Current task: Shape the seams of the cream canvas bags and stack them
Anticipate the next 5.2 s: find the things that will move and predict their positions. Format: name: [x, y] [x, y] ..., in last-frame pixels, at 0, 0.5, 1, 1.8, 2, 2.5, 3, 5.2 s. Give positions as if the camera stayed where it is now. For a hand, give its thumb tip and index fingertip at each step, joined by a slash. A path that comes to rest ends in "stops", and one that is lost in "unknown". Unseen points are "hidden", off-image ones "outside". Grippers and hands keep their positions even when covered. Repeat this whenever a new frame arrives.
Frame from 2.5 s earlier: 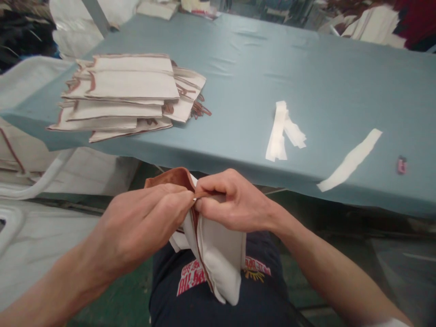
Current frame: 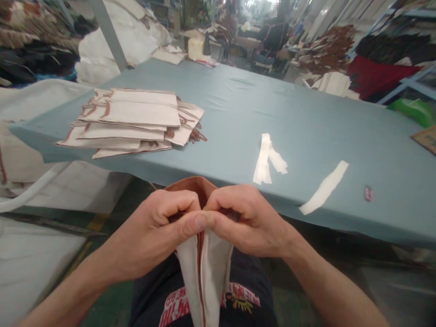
cream canvas bag with brown trim: [203, 259] [217, 252] [213, 249] [215, 256] [219, 262] [217, 260] [210, 258] [207, 212]
left hand: [213, 212]/[175, 236] [204, 213]/[173, 243] [172, 212]/[183, 219] [214, 225]/[211, 239] [212, 226]/[211, 242] [212, 213]/[198, 241] [210, 223]/[190, 242] unknown
right hand: [197, 221]/[219, 233] [210, 219]/[225, 229] [225, 220]/[237, 223] [214, 230]/[230, 226] [208, 242]/[235, 227] [210, 225]/[230, 226] [199, 212]/[220, 221] [214, 228]/[220, 220]

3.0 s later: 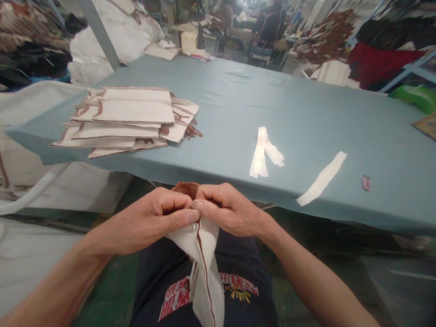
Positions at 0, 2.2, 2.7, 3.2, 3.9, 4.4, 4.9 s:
cream canvas bag with brown trim: [201, 247] [202, 206] hidden hidden [237, 194] [243, 190] [249, 182]
white fabric strip: hidden hidden hidden [250, 154] [259, 144] [265, 116] [270, 109]
right hand: [188, 204]/[211, 213] [208, 220]/[214, 213] [251, 181]/[252, 176] [241, 167]/[240, 172] [268, 136]/[269, 146] [271, 99]/[273, 101] unknown

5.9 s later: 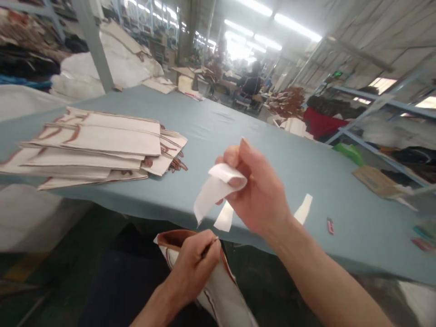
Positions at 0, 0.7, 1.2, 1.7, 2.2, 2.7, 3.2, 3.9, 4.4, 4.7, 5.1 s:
cream canvas bag with brown trim: [211, 282] [152, 262] [163, 254] [174, 280] [166, 306] [169, 305] [165, 310] [162, 306] [161, 311] [162, 307] [164, 311]
white fabric strip: [213, 186] [188, 243] [184, 267] [188, 261] [180, 266] [188, 278] [185, 279] stops
left hand: [218, 236]/[214, 259] [201, 254]/[198, 260] [200, 273]/[193, 282] [176, 261]/[179, 269] [171, 266]/[172, 286] [169, 267]/[168, 298] [170, 264]/[166, 295] [168, 263]/[161, 298] [167, 263]/[151, 302] unknown
right hand: [234, 131]/[231, 175] [193, 247]/[212, 265] [193, 266]/[188, 267] [192, 269]/[189, 274] [176, 264]/[187, 286] [180, 280]/[191, 291] [174, 280]/[186, 288] [171, 279]/[182, 286] [170, 277]/[182, 283] [170, 274]/[182, 281] [167, 279]/[180, 284]

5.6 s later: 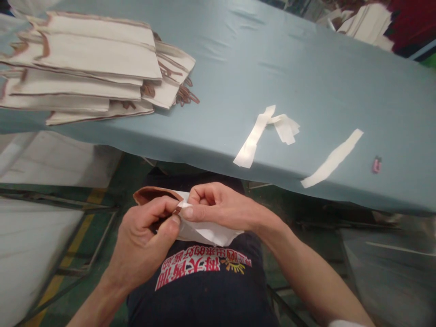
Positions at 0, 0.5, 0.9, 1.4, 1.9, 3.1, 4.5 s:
cream canvas bag with brown trim: [189, 225] [189, 227] [187, 234] [195, 246] [186, 255] [180, 243] [189, 245]
white fabric strip: [208, 229] [212, 228] [209, 232] [213, 246] [201, 257] [189, 266] [213, 273]
left hand: [173, 214]/[183, 226] [176, 218]/[189, 234] [178, 220]/[190, 234] [179, 225]/[205, 224] [151, 229]/[174, 228] [159, 229]/[180, 232] [198, 234]/[178, 258]
right hand: [165, 220]/[196, 213] [180, 235]/[203, 217] [180, 224]/[195, 215] [189, 218]/[182, 218] [176, 217]/[191, 222] [169, 233]/[198, 235] [204, 239]/[211, 242]

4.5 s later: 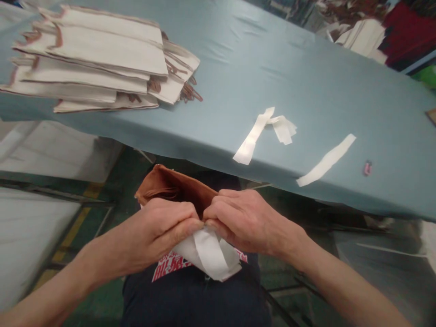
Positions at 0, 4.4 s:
cream canvas bag with brown trim: [189, 227] outside
white fabric strip: [211, 253] outside

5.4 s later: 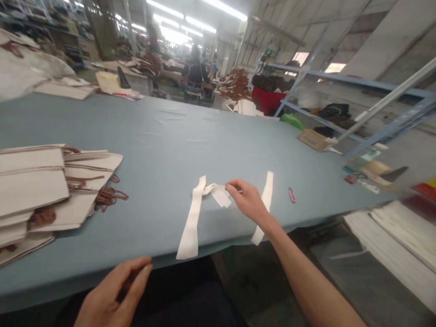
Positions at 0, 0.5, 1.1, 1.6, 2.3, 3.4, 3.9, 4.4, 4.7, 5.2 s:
flat white fabric strip: [193, 220] [195, 213] [188, 215] [197, 220] [201, 212] stops
bunch of folded white fabric strips: [217, 193] [209, 190] [207, 218] [212, 206] [220, 174] [227, 190] [238, 188] [236, 163] [235, 149] [249, 178]
left hand: [149, 272]/[147, 268] [193, 233]/[185, 227] [180, 220]/[179, 224] [197, 238]/[194, 222] [208, 242]/[202, 223] [202, 226]/[199, 218] [204, 224]/[203, 213] [205, 225]/[205, 215] [199, 221]/[201, 205] [220, 219]/[221, 222]
right hand: [227, 187]/[224, 189] [214, 191]/[213, 189] [207, 218]/[212, 224] [207, 205]/[211, 206] [219, 173]/[223, 169] [222, 188]/[220, 189] [235, 187]/[241, 193] unknown

